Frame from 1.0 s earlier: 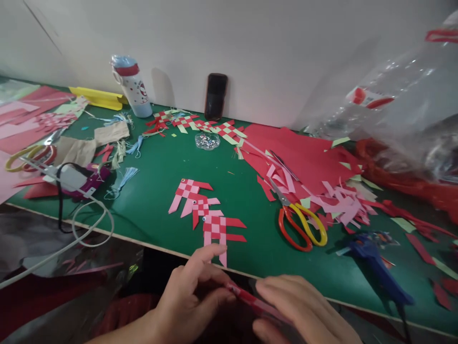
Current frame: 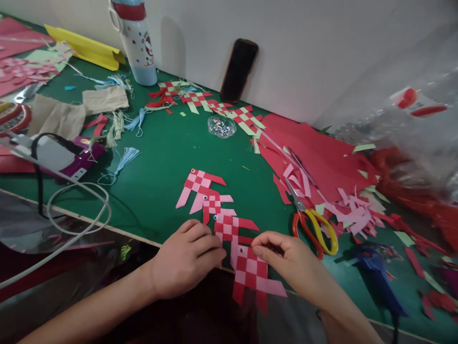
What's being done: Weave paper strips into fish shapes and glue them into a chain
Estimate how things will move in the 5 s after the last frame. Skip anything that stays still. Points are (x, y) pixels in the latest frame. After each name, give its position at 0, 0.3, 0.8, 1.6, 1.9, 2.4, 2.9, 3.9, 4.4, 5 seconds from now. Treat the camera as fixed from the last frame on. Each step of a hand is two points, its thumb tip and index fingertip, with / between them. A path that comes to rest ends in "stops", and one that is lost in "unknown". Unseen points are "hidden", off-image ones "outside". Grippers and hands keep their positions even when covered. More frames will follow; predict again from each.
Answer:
pink and red woven paper fish: (251, 269) (246, 266) (245, 267) (244, 265) (239, 262) (237, 259) (242, 261) (255, 280) (256, 282) (255, 236)
chain of pink and red woven paper fish: (212, 203) (212, 203) (212, 203) (212, 203) (212, 203) (212, 203) (213, 204) (227, 210) (233, 203) (224, 182)
left hand: (220, 259)/(227, 253) (223, 262)/(230, 253) (234, 272)/(235, 248) (234, 275)/(236, 248) (204, 215)/(207, 201) (187, 169)/(189, 162) (191, 171)/(192, 170) (217, 169)/(215, 165) (223, 162)/(222, 155) (205, 152)/(205, 147)
right hand: (253, 243)/(253, 253) (250, 242)/(251, 244) (251, 243)/(247, 235) (285, 269)/(277, 255) (249, 274)/(245, 250) (236, 270)/(234, 244) (249, 266)/(250, 239) (239, 224)/(241, 182) (245, 226)/(240, 183) (244, 198)/(240, 164)

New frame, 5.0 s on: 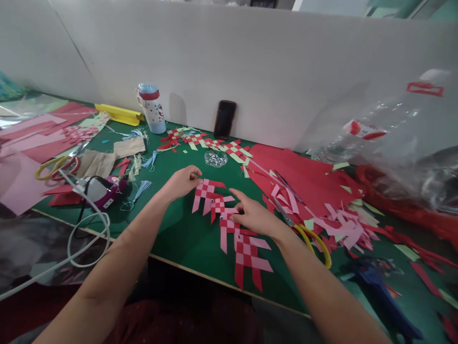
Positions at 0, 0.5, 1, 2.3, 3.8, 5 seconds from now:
blue hot glue gun: (376, 287) (376, 287) (376, 292) outside (290, 306) (295, 312)
small googly eye: hidden hidden hidden (236, 233) (242, 258) (241, 260)
left hand: (201, 181)/(201, 176) (220, 216)/(221, 216) (223, 213)/(220, 216) (238, 234)/(237, 231) (246, 259)/(246, 255) (244, 262)/(242, 259)
right hand: (234, 215)/(230, 188) (290, 240)/(287, 221) (383, 311)/(377, 288) (438, 324)/(434, 341) (275, 322)/(271, 314) (275, 316)/(276, 311)

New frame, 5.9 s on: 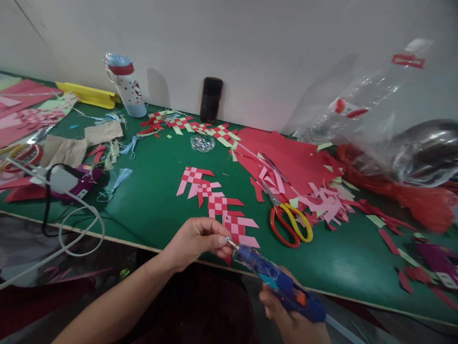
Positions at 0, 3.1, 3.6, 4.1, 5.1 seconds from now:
blue hot glue gun: (278, 281) (346, 252) (348, 252) (349, 253) (350, 258)
small googly eye: (228, 239) (209, 195) (210, 195) hidden hidden
left hand: (231, 239)/(229, 238) (212, 193)/(215, 199) (212, 191)/(211, 200) (207, 193)/(208, 198) (208, 209)/(212, 200)
right hand: (256, 289)/(263, 292) (323, 243)/(324, 254) (328, 245)/(321, 255) (327, 246)/(321, 254) (330, 249)/(321, 253)

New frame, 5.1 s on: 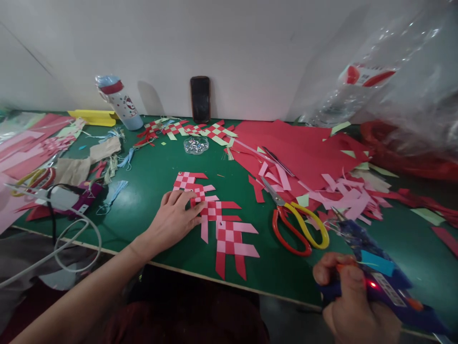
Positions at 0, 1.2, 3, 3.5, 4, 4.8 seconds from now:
blue hot glue gun: (376, 272) hidden hidden hidden (365, 248) (359, 249)
left hand: (199, 215)/(205, 204) (199, 211)/(202, 199) (184, 208)/(192, 195) (179, 172)/(180, 168) (179, 175)/(180, 176) (177, 176)/(179, 170)

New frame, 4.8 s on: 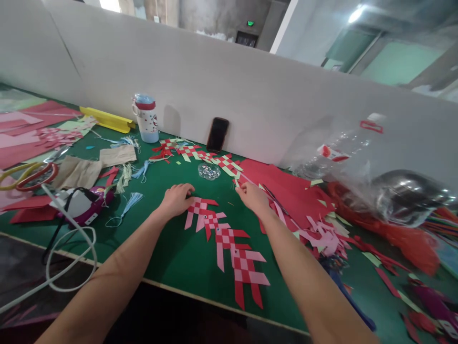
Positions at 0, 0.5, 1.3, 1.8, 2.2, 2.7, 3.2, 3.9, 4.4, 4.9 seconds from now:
pale green tassel: (237, 184) (237, 198) (249, 231) (242, 216) (260, 191) hidden hidden hidden hidden hidden
left hand: (192, 198)/(194, 192) (213, 193)/(217, 201) (256, 230)/(252, 242) (247, 224)/(242, 227) (205, 181)/(203, 192) (195, 180)/(198, 176) (190, 179)/(196, 168) (191, 180)/(198, 168) (182, 175)/(190, 176) (192, 179)/(196, 183)
right hand: (238, 189)/(241, 190) (245, 198)/(244, 203) (264, 240)/(260, 230) (250, 202)/(243, 205) (255, 179)/(254, 188) (235, 166)/(237, 166) (223, 172)/(225, 163) (191, 149)/(190, 145) (173, 147)/(174, 144) (169, 150)/(171, 148)

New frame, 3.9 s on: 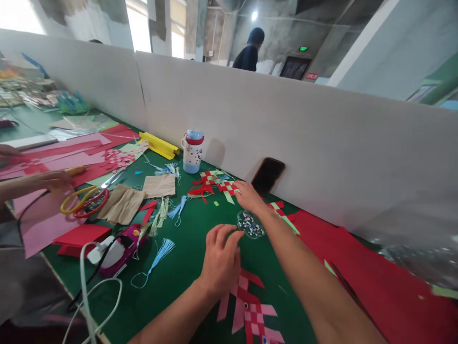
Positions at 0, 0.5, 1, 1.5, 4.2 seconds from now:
left hand: (232, 247)/(244, 235) (223, 243)/(233, 250) (236, 253)/(241, 264) (236, 254)/(244, 259) outside
right hand: (231, 191)/(231, 184) (212, 184)/(212, 180) (207, 187)/(208, 184) (218, 175)/(221, 174) unknown

